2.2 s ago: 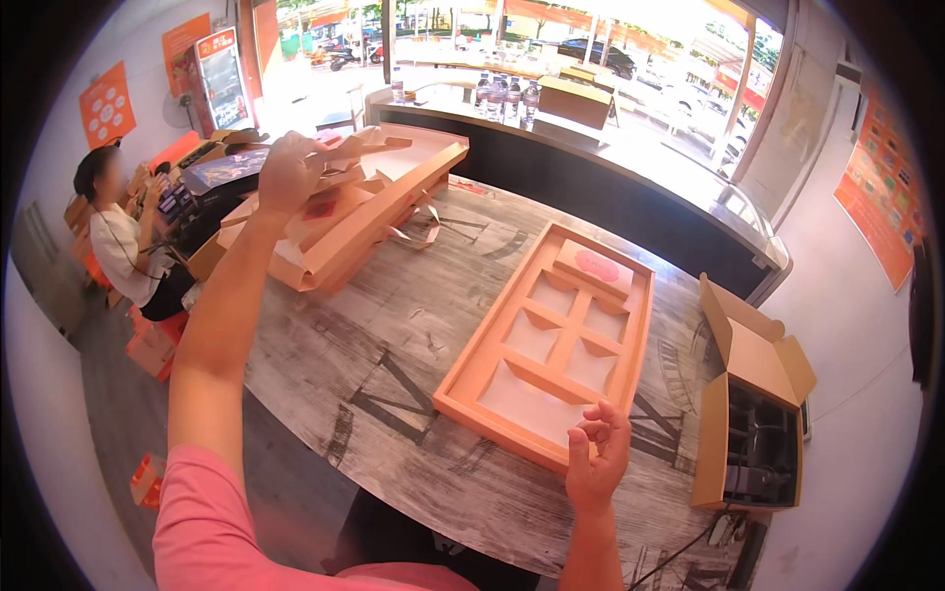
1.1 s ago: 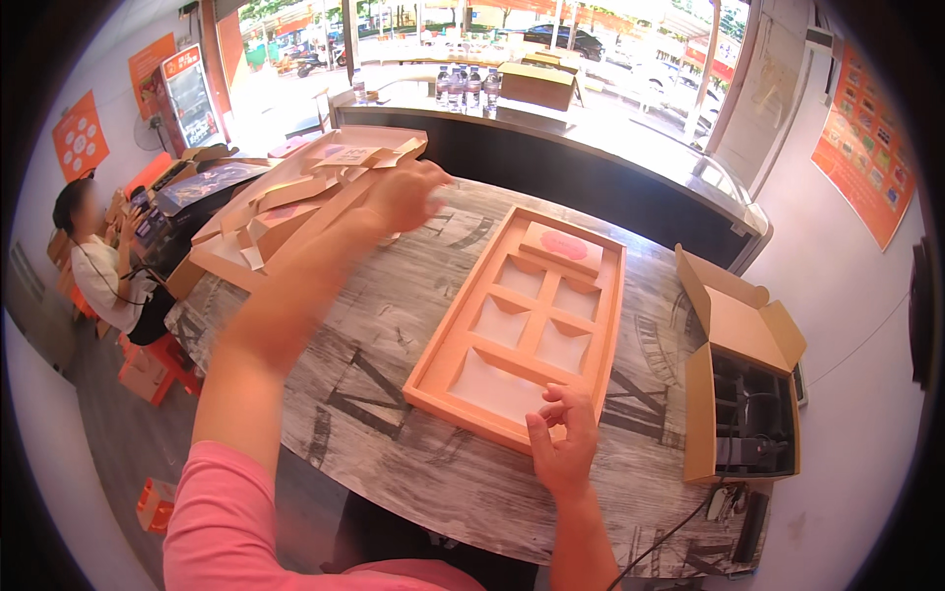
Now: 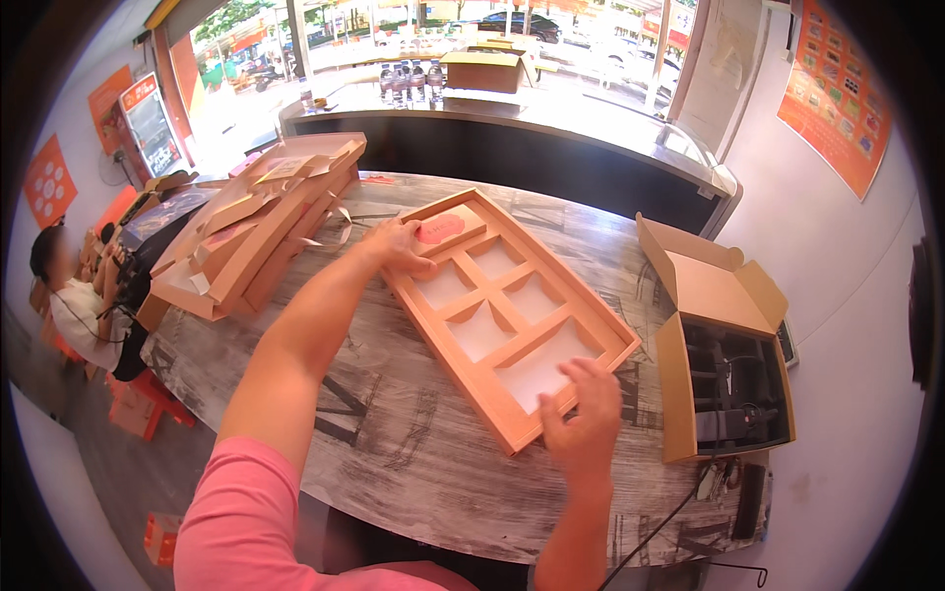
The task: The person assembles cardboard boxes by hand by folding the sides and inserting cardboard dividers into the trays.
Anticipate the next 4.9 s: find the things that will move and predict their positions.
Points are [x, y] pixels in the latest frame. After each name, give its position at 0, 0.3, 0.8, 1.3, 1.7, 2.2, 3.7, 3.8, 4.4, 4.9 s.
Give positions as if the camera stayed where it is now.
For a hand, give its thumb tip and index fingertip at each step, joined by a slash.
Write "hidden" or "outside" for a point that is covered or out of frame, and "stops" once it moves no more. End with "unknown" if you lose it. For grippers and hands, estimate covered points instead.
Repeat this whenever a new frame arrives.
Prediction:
large kraft cardboard tray with white interior: [499, 310] [499, 302] [478, 296] [475, 297] [464, 285] stops
six-compartment cardboard divider: [496, 303] [496, 301] [479, 294] [467, 305] [433, 291] stops
small kraft box with red label: [443, 230] [427, 235] [389, 227] [383, 252] [379, 230] [462, 360] [457, 368] [458, 368] [458, 358] [464, 346]
left hand: [430, 269]/[414, 222] [418, 270]/[399, 226] [384, 247]/[351, 217] [394, 287]/[361, 247] [378, 273]/[351, 232] [419, 372]/[421, 316] [407, 364]/[403, 332] [407, 364]/[403, 333] [409, 340]/[404, 308] [395, 355]/[394, 309]
right hand: [545, 401]/[562, 369] [499, 423]/[495, 400] [534, 395]/[523, 381] [539, 387]/[532, 377] [526, 385]/[533, 373] [535, 385]/[554, 347] [537, 398]/[549, 346] [537, 398]/[549, 347] [574, 384]/[595, 341] [568, 377]/[572, 350]

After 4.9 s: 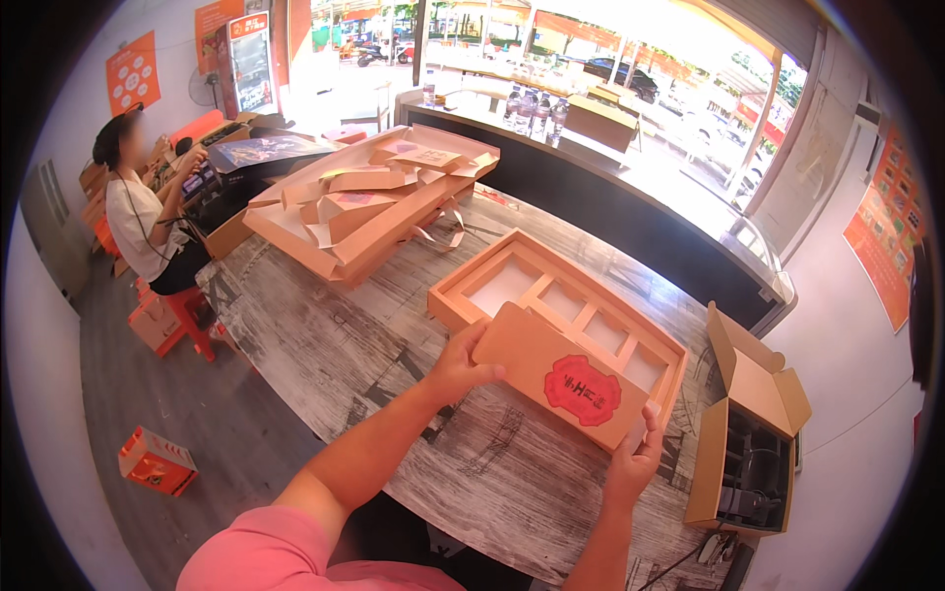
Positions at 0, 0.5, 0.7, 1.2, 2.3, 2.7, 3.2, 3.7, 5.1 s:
small kraft box with red label: [570, 381] [570, 375] [570, 372] [571, 365] [552, 384] [550, 371] [570, 371] [573, 280] [373, 160]
left hand: [505, 372]/[510, 329] [518, 384]/[521, 340] [514, 379]/[517, 347] [514, 370]/[516, 339] [508, 360]/[510, 322] [514, 362]/[525, 352] [526, 377]/[529, 364] [515, 337]/[509, 302] [483, 344]/[485, 310]
right hand: [634, 430]/[643, 407] [634, 430]/[627, 420] [619, 434]/[629, 429] [610, 432]/[635, 445] [608, 434]/[619, 418] [589, 440]/[600, 430] [570, 437]/[582, 441] [594, 431]/[608, 414] [574, 427]/[586, 412]

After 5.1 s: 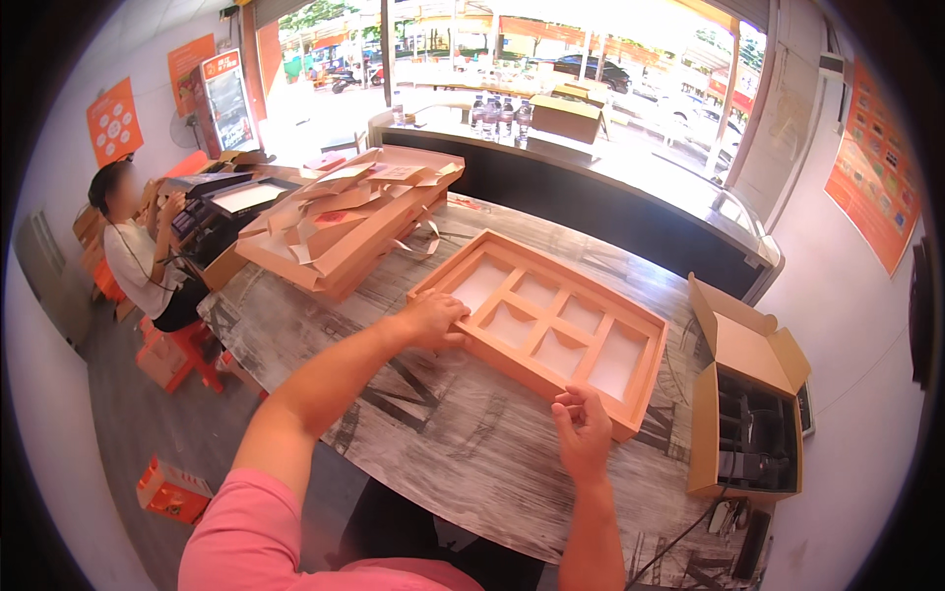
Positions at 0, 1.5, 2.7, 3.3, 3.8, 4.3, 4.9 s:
large kraft cardboard tray with white interior: [542, 328] [572, 369] [560, 341] [558, 342] [560, 340] [581, 303] [563, 250]
six-compartment cardboard divider: [545, 325] [565, 306] [365, 174] stops
left hand: [465, 340]/[465, 308] [548, 367]/[524, 341] [317, 219]/[319, 203] [341, 210]/[349, 181] [488, 400]/[500, 391] [535, 405]/[540, 402] [529, 436]/[533, 411]
right hand: [556, 406]/[566, 391] [610, 389]/[625, 374] [591, 390]/[610, 375] [587, 392]/[608, 375] [598, 391]/[619, 376] [622, 389]/[638, 381] [601, 412]/[642, 378]

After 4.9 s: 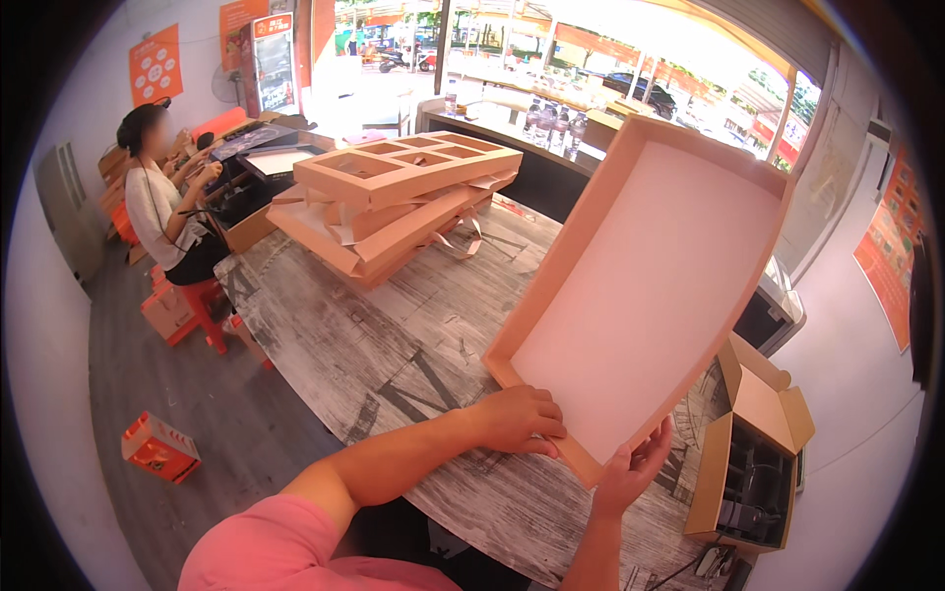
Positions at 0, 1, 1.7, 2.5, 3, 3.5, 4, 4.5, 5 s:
large kraft cardboard tray with white interior: [650, 293] [575, 232] [575, 230] [599, 238] [641, 315] [630, 355] [644, 361] [645, 351] [649, 351]
left hand: [549, 458]/[556, 433] [547, 418]/[547, 410] [543, 416]/[542, 408] [544, 414]/[544, 396] [551, 432]/[542, 407] [546, 466]/[532, 447] [519, 474]/[540, 450] [544, 463]/[552, 419] [541, 408]/[542, 362]
right hand: [625, 446]/[668, 417] [556, 457]/[621, 423] [551, 455]/[618, 422] [565, 447]/[629, 415] [612, 433]/[650, 413] [645, 428]/[651, 419] [660, 433]/[659, 422] [627, 427]/[654, 422] [575, 430]/[630, 416]

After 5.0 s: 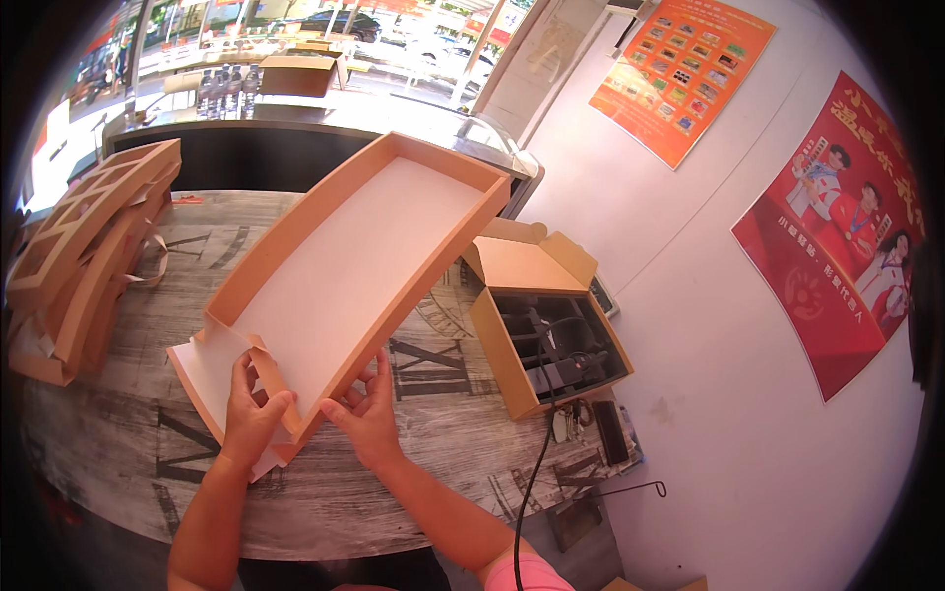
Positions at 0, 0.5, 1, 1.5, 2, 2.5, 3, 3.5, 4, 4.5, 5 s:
large kraft cardboard tray with white interior: [354, 278] [350, 303] [338, 323] [334, 358] [330, 366] stops
left hand: [283, 395]/[259, 349] [229, 384]/[236, 337] [223, 383]/[221, 334] [204, 343]/[211, 340] [184, 347]/[195, 354] [186, 355]/[196, 345] [191, 348]/[193, 337] [187, 356]/[188, 333] [191, 360]/[189, 326] [184, 361]/[183, 327] [302, 447]/[299, 423]
right hand: [324, 398]/[375, 349] [391, 355]/[400, 336] [333, 408]/[342, 368] [307, 443]/[309, 430] stops

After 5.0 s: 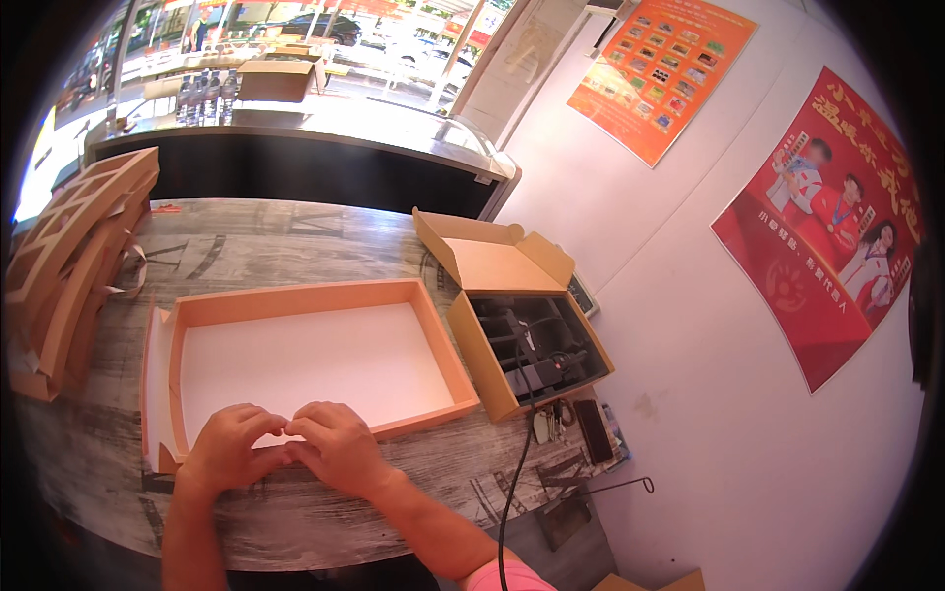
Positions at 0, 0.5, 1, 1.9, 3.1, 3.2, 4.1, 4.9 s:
large kraft cardboard tray with white interior: [307, 372] [306, 360] [301, 352] [289, 346] [281, 326] [281, 327] [276, 277] [311, 302]
left hand: [284, 456]/[280, 432] [218, 394]/[225, 388] [247, 393]/[238, 381] [229, 386]/[208, 342] [286, 455]/[275, 435] [291, 470]/[278, 451] [282, 441]/[257, 403] [278, 460]/[276, 432]
right hand: [294, 440]/[293, 426] [322, 422]/[322, 405] [350, 391]/[355, 376] [347, 412]/[361, 393] [366, 376]/[382, 352] [357, 387]/[370, 362] [355, 376]/[365, 339] [380, 362]/[379, 341]

